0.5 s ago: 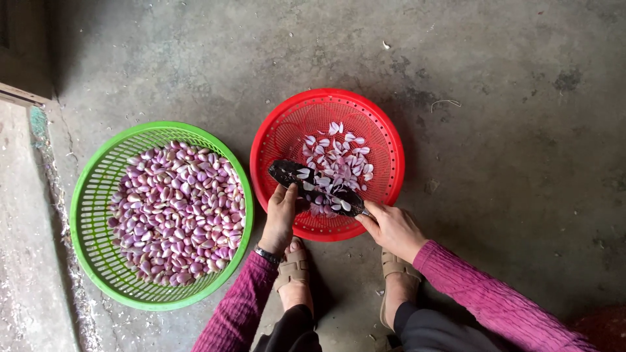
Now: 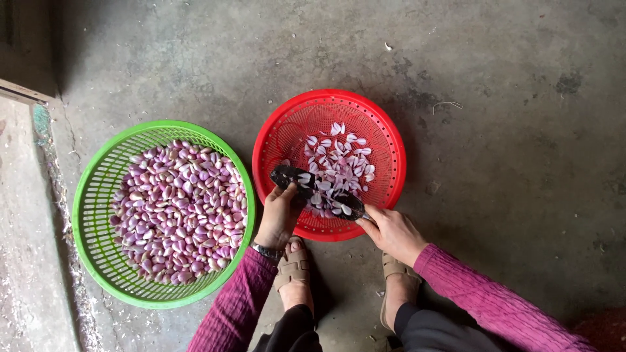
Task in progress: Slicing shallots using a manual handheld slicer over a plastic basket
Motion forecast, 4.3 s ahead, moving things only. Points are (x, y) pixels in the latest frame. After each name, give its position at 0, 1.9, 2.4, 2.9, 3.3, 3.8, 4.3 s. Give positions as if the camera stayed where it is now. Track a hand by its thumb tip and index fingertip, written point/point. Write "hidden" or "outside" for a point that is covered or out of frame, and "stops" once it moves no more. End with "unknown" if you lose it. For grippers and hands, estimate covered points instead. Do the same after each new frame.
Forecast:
black handheld slicer: (320, 193) (310, 197) (322, 184) (319, 185) (321, 186) (321, 188) (341, 177)
left hand: (297, 183)/(299, 179) (291, 187)/(291, 183) (296, 193)/(297, 190) (288, 179)/(300, 178) (301, 178)/(307, 182) (302, 183)/(301, 183) (221, 194)/(223, 193)
right hand: (357, 221)/(359, 211) (355, 226)/(353, 213) (361, 217)/(361, 213) (361, 218)/(362, 210) (361, 219)/(362, 211) (363, 219)/(365, 209) (376, 212)/(378, 201)

